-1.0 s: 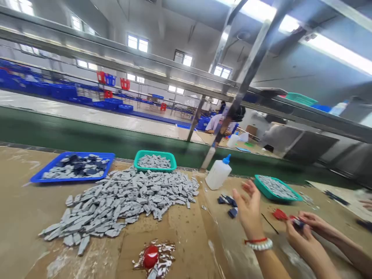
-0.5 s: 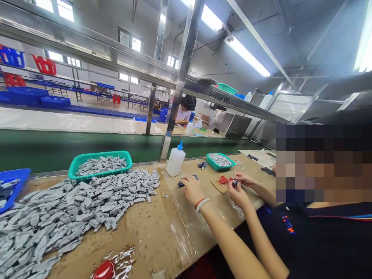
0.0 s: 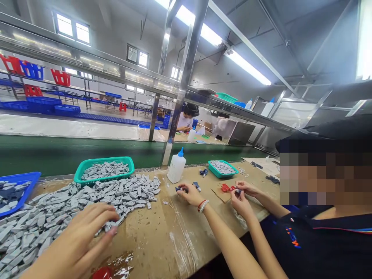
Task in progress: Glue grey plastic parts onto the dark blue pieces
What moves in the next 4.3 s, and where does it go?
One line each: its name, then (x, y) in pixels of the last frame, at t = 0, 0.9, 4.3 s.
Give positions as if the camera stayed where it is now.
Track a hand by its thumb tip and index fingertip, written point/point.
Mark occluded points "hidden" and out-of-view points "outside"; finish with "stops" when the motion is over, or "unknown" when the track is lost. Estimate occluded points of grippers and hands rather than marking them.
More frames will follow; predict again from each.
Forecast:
dark blue plastic piece: (181, 189) (150, 206) outside
left hand: (125, 225)/(127, 221) (156, 216)/(158, 201) outside
right hand: (176, 190)/(177, 188) (153, 213)/(154, 209) outside

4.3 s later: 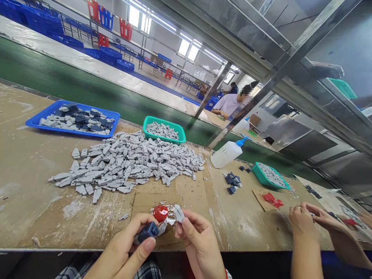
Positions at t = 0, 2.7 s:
dark blue plastic piece: (148, 231) (232, 184)
left hand: (154, 235)/(157, 225) (233, 188)/(233, 182)
right hand: (184, 221)/(181, 214) (282, 188)/(272, 190)

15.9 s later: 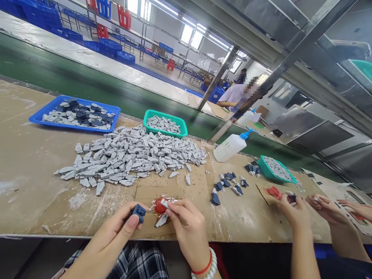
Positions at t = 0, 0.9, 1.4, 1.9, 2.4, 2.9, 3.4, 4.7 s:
dark blue plastic piece: (138, 212) (161, 220) (202, 186) (223, 168) hidden hidden hidden hidden
small grey plastic part: (165, 204) (167, 218) hidden hidden hidden hidden hidden hidden
dark blue plastic piece: hidden hidden hidden hidden hidden (233, 169) (219, 161) hidden
left hand: (139, 214)/(145, 210) (172, 218)/(170, 228) unknown
right hand: (172, 209)/(165, 206) (170, 231)/(164, 229) unknown

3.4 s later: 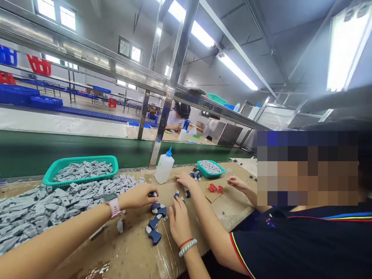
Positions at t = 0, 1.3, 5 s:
left hand: (160, 200)/(158, 199) (158, 186)/(156, 182) outside
right hand: (173, 207)/(173, 198) (171, 194)/(168, 195) outside

